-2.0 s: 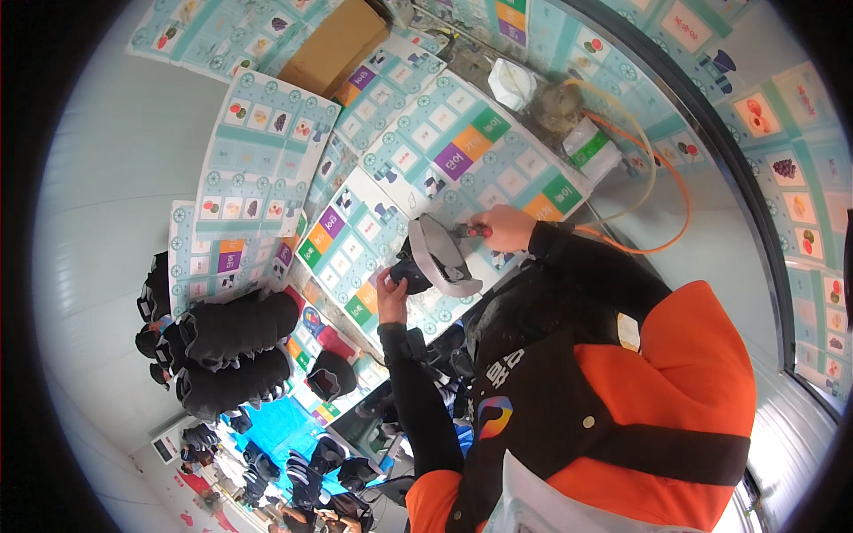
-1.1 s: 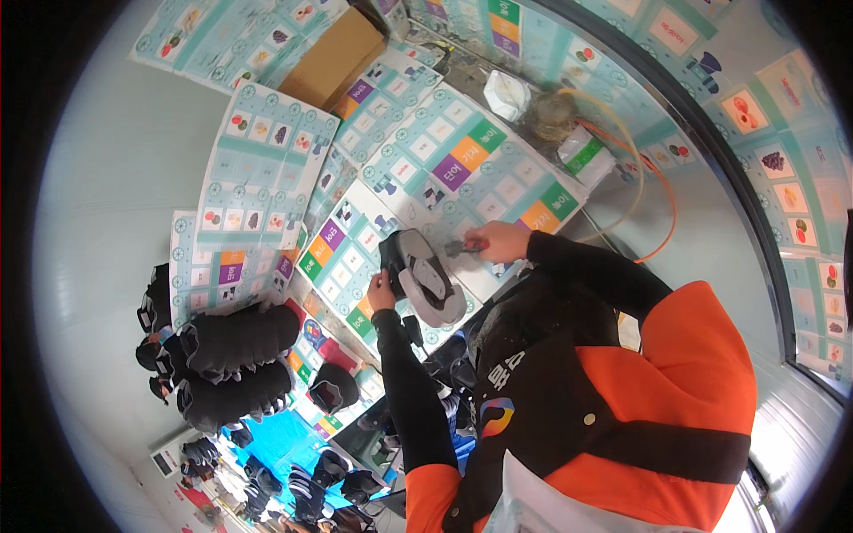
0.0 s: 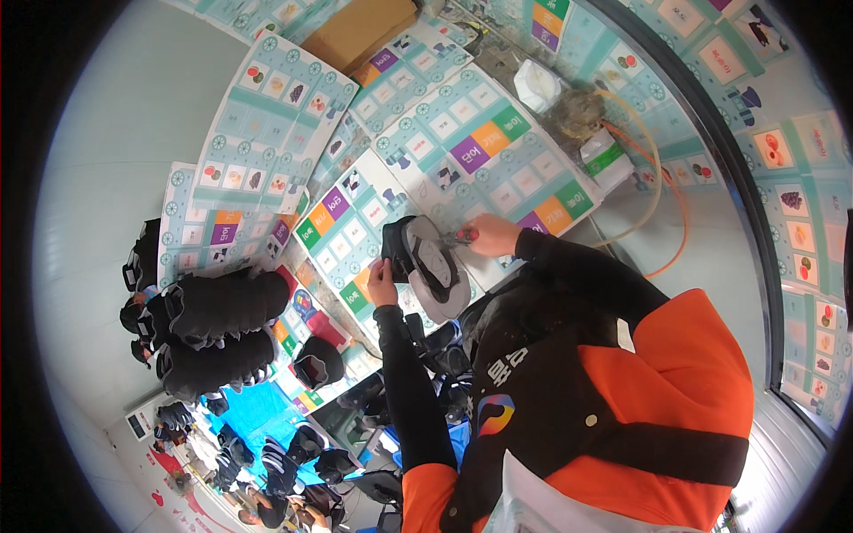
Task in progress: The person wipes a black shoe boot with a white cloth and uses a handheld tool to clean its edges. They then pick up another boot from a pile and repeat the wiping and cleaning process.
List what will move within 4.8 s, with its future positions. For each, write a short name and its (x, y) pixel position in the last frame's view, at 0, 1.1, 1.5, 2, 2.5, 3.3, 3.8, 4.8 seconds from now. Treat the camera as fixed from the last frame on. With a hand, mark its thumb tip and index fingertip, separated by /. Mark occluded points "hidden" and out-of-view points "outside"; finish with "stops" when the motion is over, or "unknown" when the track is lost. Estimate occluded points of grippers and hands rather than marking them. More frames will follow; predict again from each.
black boot upper with gray lining: (422, 264) (428, 261) (425, 260) (456, 261) (394, 255) (379, 259) (380, 255) (403, 211)
metal spray gun with red trim and hose: (461, 237) (473, 246) (476, 256) (522, 192) (504, 197) (473, 233) (459, 244) (481, 213)
left hand: (385, 261)/(382, 261) (393, 260)/(391, 260) (392, 259)/(391, 260) (431, 250)/(421, 258) (405, 267)/(392, 248) (411, 233)/(403, 231) (411, 230)/(403, 228) (425, 211)/(416, 203)
right hand: (472, 242)/(470, 241) (485, 254)/(477, 250) (492, 267)/(493, 267) (527, 207)/(526, 200) (509, 217)/(507, 206) (487, 246)/(481, 238) (473, 247)/(466, 239) (491, 222)/(486, 220)

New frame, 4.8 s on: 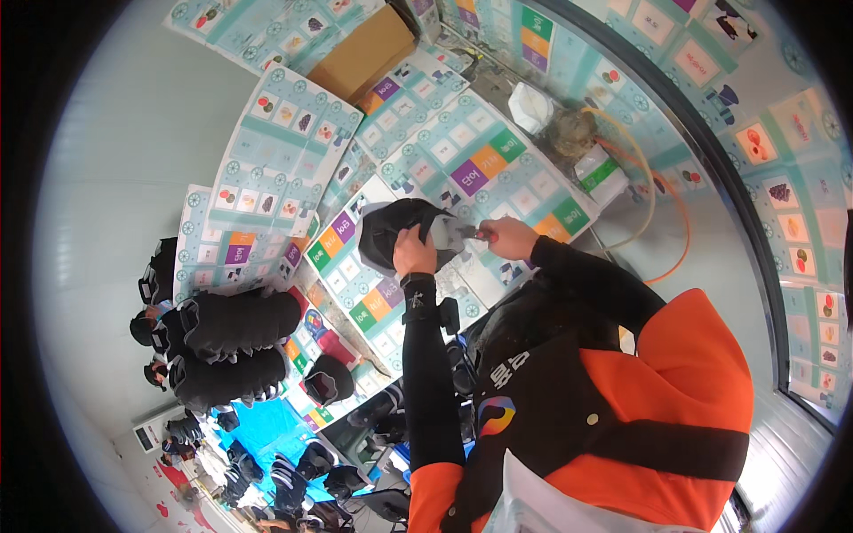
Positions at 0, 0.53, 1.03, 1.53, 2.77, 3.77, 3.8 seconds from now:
black boot upper with gray lining: (407, 233) (414, 231) (414, 249) (427, 266) (432, 272) (405, 269) (404, 270)
metal spray gun with red trim and hose: (478, 233) (484, 234) (482, 238) (482, 248) (522, 202) stops
left hand: (428, 233)/(418, 226) (440, 231)/(432, 226) (437, 258)/(428, 260) (451, 283)/(443, 288) (402, 310)/(400, 299) (376, 316)/(376, 305) (373, 316)/(375, 304)
right hand: (490, 241)/(485, 240) (496, 243)/(492, 239) (496, 246)/(492, 244) (495, 252)/(493, 252) (467, 241)/(476, 228) (440, 261)/(443, 243) (443, 273)/(444, 251)

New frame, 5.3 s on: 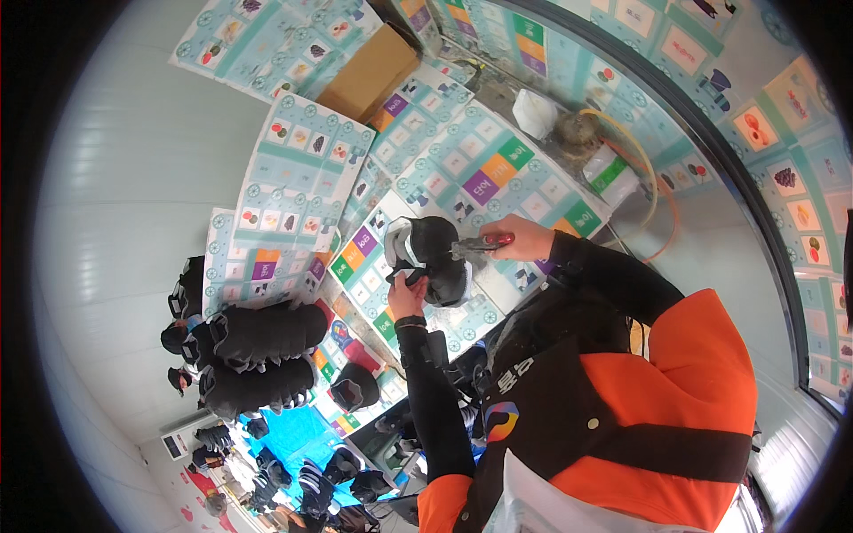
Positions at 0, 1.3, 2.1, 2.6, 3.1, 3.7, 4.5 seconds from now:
black boot upper with gray lining: (428, 257) (416, 249) (417, 247) (425, 255) (416, 263) (212, 457) hidden
metal spray gun with red trim and hose: (484, 243) (506, 208) (494, 225) (501, 216) (500, 236) (523, 193) (506, 212)
left hand: (399, 272)/(409, 272) (374, 274)/(379, 265) (388, 260)/(385, 253) (392, 265)/(391, 259) (398, 297)/(389, 284) outside (352, 394)/(347, 393)
right hand: (494, 250)/(492, 240) (520, 226)/(500, 209) (511, 235)/(501, 228) (521, 226)/(508, 220) (515, 240)/(509, 232) (525, 187)/(512, 171) (500, 213)/(492, 208)

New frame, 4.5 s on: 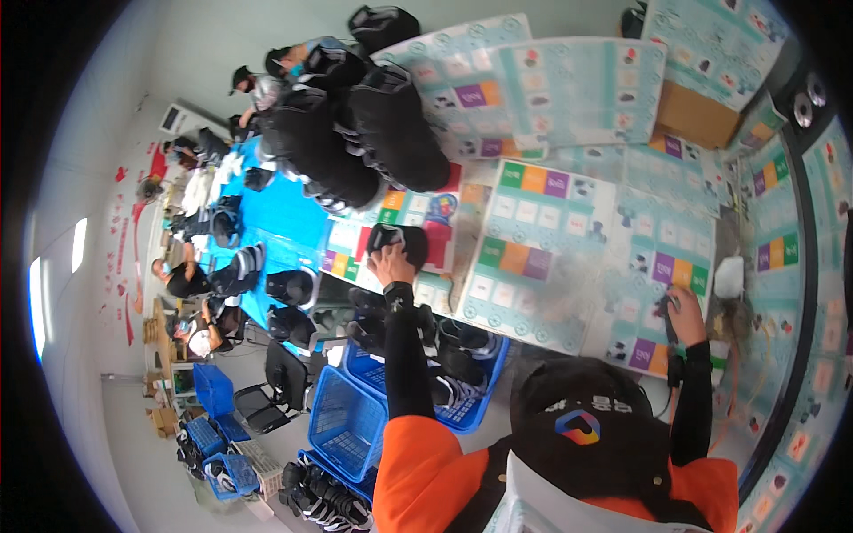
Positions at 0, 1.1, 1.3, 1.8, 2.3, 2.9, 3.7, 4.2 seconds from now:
black boot upper with gray lining: (397, 248) (579, 323) (583, 323) (577, 327) (584, 261) (589, 281) (573, 262) (565, 258)
left hand: (407, 255)/(403, 249) (564, 305)/(563, 294) (561, 300)/(560, 296) (557, 278)/(560, 281) (574, 285)/(584, 272) (568, 259)/(570, 261) (550, 239)/(548, 243) (542, 239)/(542, 241)
right hand: (671, 306)/(672, 297) (612, 312)/(612, 301) (615, 311)/(613, 305) (605, 310)/(608, 289) (632, 281)/(628, 278) (622, 322)/(626, 320) (646, 314)/(646, 306) (645, 315)/(644, 309)

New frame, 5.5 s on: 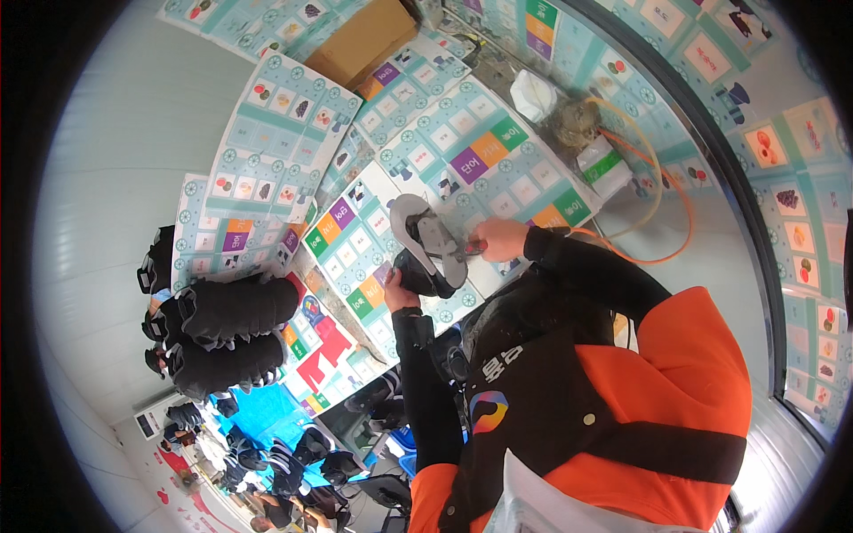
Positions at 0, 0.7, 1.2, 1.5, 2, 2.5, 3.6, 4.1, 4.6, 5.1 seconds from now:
black boot upper with gray lining: (426, 248) (426, 252) (429, 254) (426, 253) (428, 251) (415, 261) (429, 284) stops
metal spray gun with red trim and hose: (471, 247) (474, 236) (469, 243) (469, 242) (478, 244) (465, 243) (459, 250) (462, 255) (467, 257) (471, 266)
left hand: (395, 269)/(393, 261) (397, 271)/(387, 261) (398, 275)/(390, 262) (398, 274)/(388, 263) (397, 240)/(400, 243) (369, 259)/(383, 267) (392, 287)/(397, 294) stops
right hand: (487, 249)/(481, 246) (488, 243)/(483, 240) (484, 252)/(479, 248) (484, 250)/(478, 247) (501, 251)/(497, 244) (479, 251)/(469, 244) (474, 256)/(467, 256) (478, 265)/(466, 262) (486, 266)/(489, 263) (491, 273)/(498, 274)

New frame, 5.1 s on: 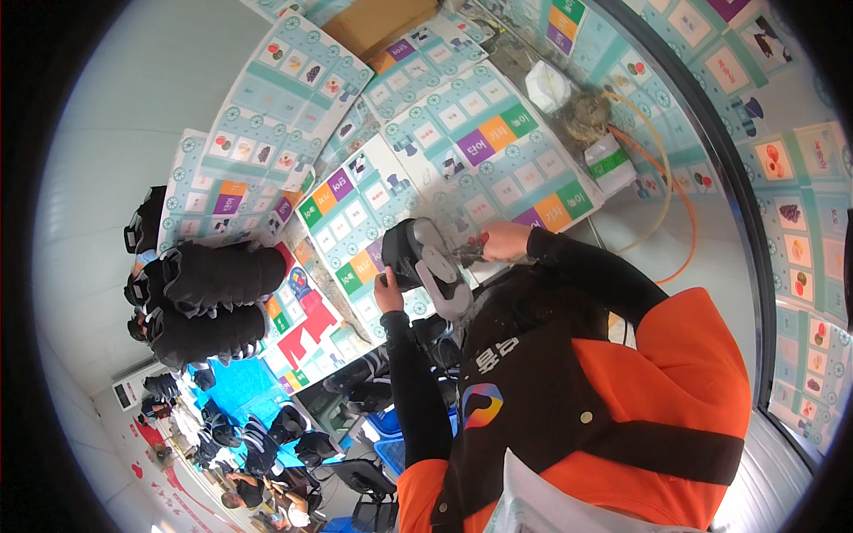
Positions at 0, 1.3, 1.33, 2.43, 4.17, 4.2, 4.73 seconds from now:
black boot upper with gray lining: (425, 264) (383, 243) (390, 237) (387, 228) (383, 200) (394, 200) (416, 209)
metal spray gun with red trim and hose: (471, 247) (474, 212) (475, 213) (473, 218) (479, 200) (483, 202) (488, 212)
left hand: (388, 266)/(390, 275) (417, 211)/(408, 207) (422, 209)/(412, 205) (402, 204)/(402, 196) (399, 224)/(383, 210) (412, 224)/(395, 210) (444, 228)/(430, 219)
right hand: (490, 255)/(498, 257) (497, 224)/(484, 210) (493, 228)/(480, 214) (490, 231)/(483, 222) (493, 220)/(489, 211) (494, 221)/(491, 211) (500, 222)/(497, 218)

